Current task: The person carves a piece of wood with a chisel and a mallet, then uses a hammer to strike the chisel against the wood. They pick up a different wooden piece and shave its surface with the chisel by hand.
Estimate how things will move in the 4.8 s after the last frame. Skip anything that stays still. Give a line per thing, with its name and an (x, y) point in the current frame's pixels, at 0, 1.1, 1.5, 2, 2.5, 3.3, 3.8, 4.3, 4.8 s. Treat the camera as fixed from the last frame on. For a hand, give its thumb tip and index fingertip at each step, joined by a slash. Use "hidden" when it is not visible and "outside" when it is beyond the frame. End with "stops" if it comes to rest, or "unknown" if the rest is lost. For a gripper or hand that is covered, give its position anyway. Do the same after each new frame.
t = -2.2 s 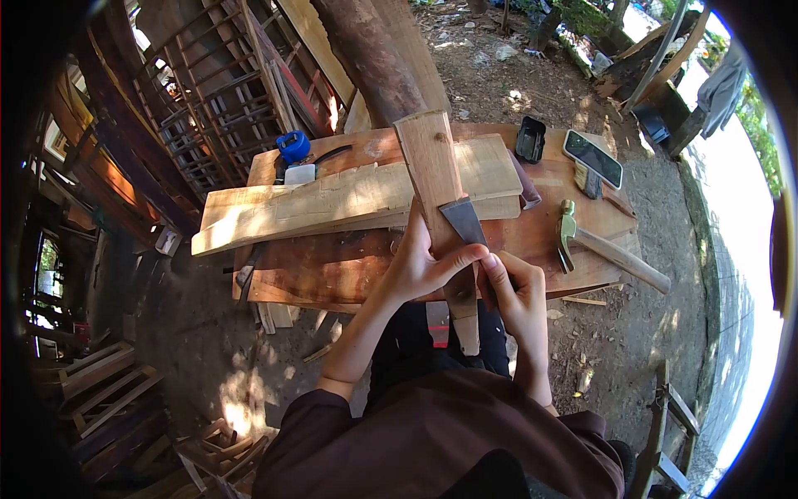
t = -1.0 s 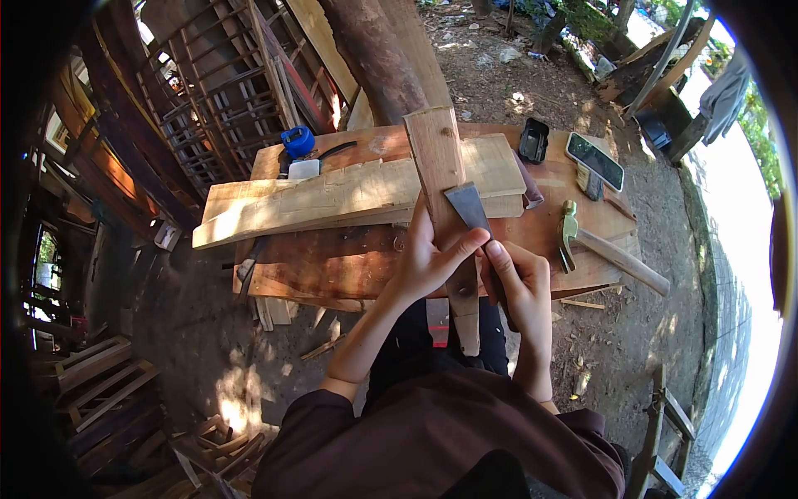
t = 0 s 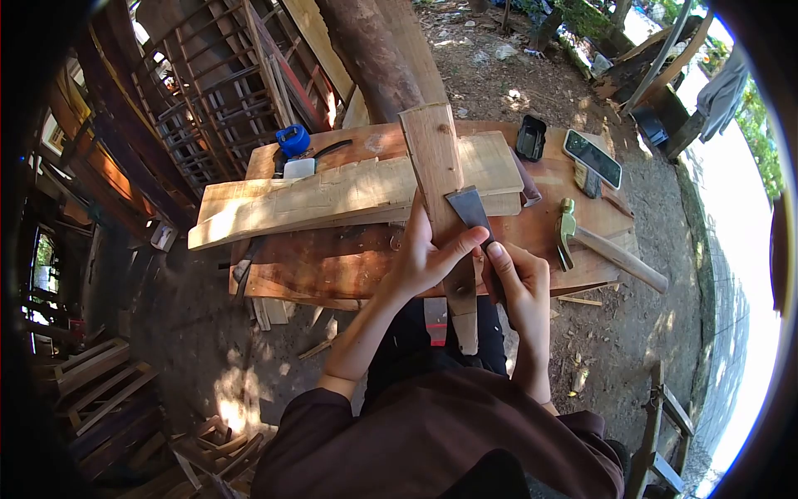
wide chisel with wooden handle: hidden (480, 231) (478, 223) (481, 230) (478, 232) (479, 229) (476, 222) (473, 212) (473, 204)
left hand: (481, 235)/(454, 183) (476, 217)/(455, 185) (471, 210)/(452, 186) (471, 206)/(446, 159) (480, 222)/(454, 168) (471, 208)/(451, 166) (470, 197)/(450, 166) (465, 190)/(449, 166) (464, 177)/(454, 171)

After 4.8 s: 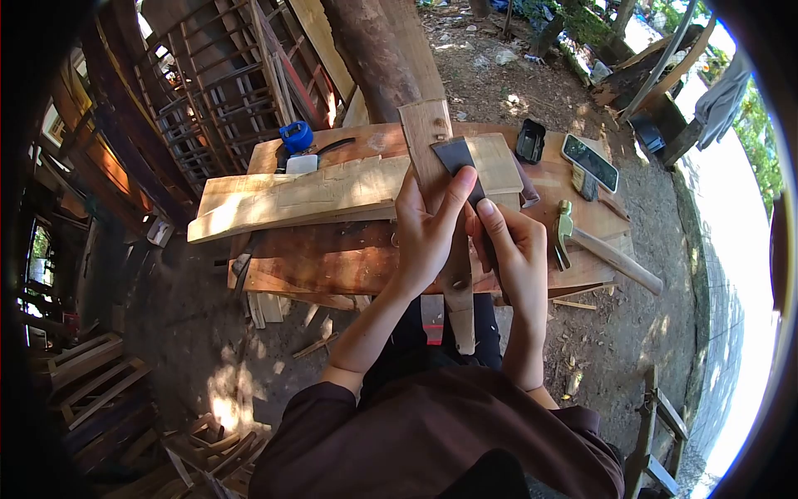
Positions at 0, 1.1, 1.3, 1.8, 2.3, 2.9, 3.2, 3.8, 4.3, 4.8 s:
wide chisel with wooden handle: (476, 200) (479, 234) (471, 244) (481, 239) (480, 230) (479, 219) (477, 216) (476, 210) (474, 205) (505, 211)
left hand: (469, 173)/(459, 167) (463, 184)/(446, 167) (464, 203)/(446, 168) (482, 219)/(443, 151) (478, 203)/(447, 152) (478, 188)/(453, 156) (475, 182)/(452, 156) (472, 176)/(452, 155) (466, 173)/(454, 166) (409, 172)/(458, 179)
right hand: (486, 203)/(473, 234) (489, 296)/(501, 251) (484, 301)/(496, 259) (487, 295)/(499, 257) (486, 283)/(498, 246) (484, 273)/(496, 234) (484, 268)/(495, 231) (484, 260)/(498, 223) (482, 261)/(497, 222) (530, 240)/(511, 214)

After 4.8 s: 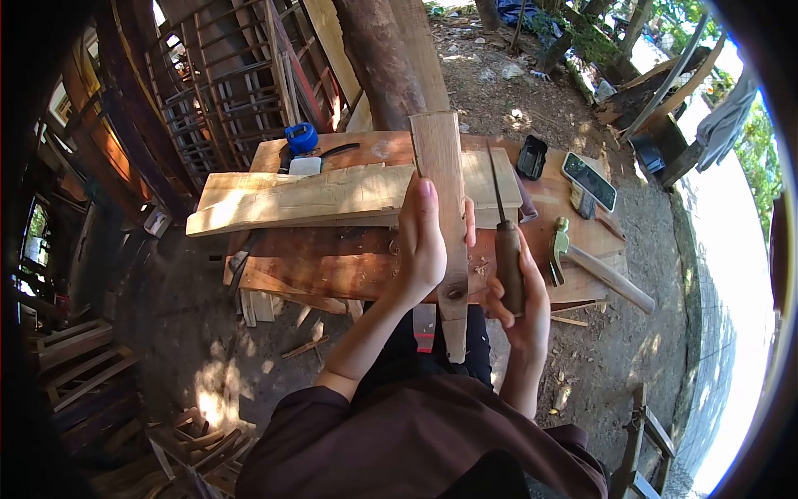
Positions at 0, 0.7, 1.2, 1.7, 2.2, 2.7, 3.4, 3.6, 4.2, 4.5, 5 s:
tapered wooden piece: (449, 227) (447, 226) (439, 224) (439, 222) (438, 226) (436, 229) stops
wide chisel with wooden handle: (504, 225) (483, 264) (472, 258) (468, 253) (471, 249) (470, 251) (468, 239) (466, 233) stops
left hand: (414, 182)/(460, 191) (454, 200)/(437, 173) (479, 220)/(444, 174) (474, 209)/(443, 175) (474, 233)/(443, 193) (469, 236)/(436, 198) (466, 226)/(439, 202) (465, 221)/(440, 204) (482, 213)/(434, 158) (486, 223)/(436, 162) (481, 215)/(434, 161)
right hand: (527, 255)/(509, 229) (488, 307)/(495, 275) (476, 300)/(482, 269) (473, 294)/(480, 263) (477, 294)/(485, 262) (476, 295)/(483, 263) (472, 284)/(480, 252) (473, 280)/(481, 247) (483, 281)/(488, 246) (483, 282)/(490, 244) (479, 277)/(486, 240)

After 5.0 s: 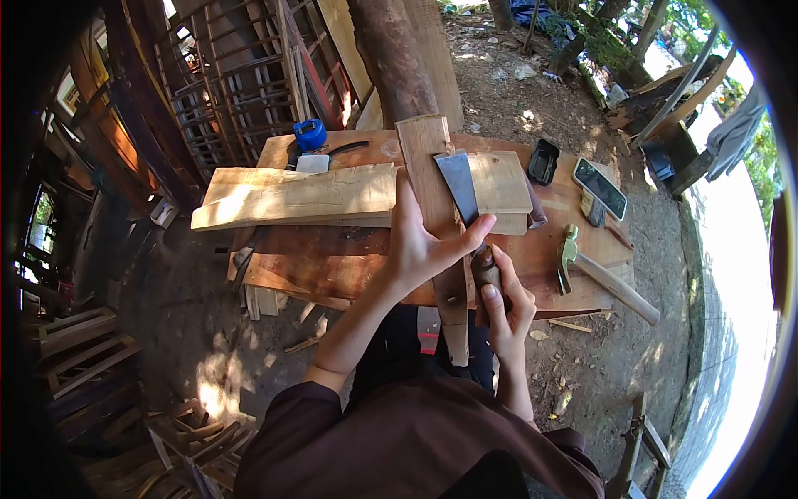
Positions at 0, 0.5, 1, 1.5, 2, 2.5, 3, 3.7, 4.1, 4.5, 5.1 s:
wide chisel with wooden handle: (478, 238) (472, 231) (473, 236) (473, 237) (471, 223) (470, 215) (470, 208) (484, 277) (484, 288) (475, 293) (478, 277)
left hand: (490, 223)/(444, 165) (486, 210)/(443, 163) (479, 227)/(444, 185) (481, 236)/(441, 186) (473, 223)/(442, 186) (477, 225)/(445, 188) (466, 211)/(448, 198) (418, 229)/(445, 218) (469, 258)/(453, 213) (470, 276)/(449, 215) (471, 254)/(457, 222)

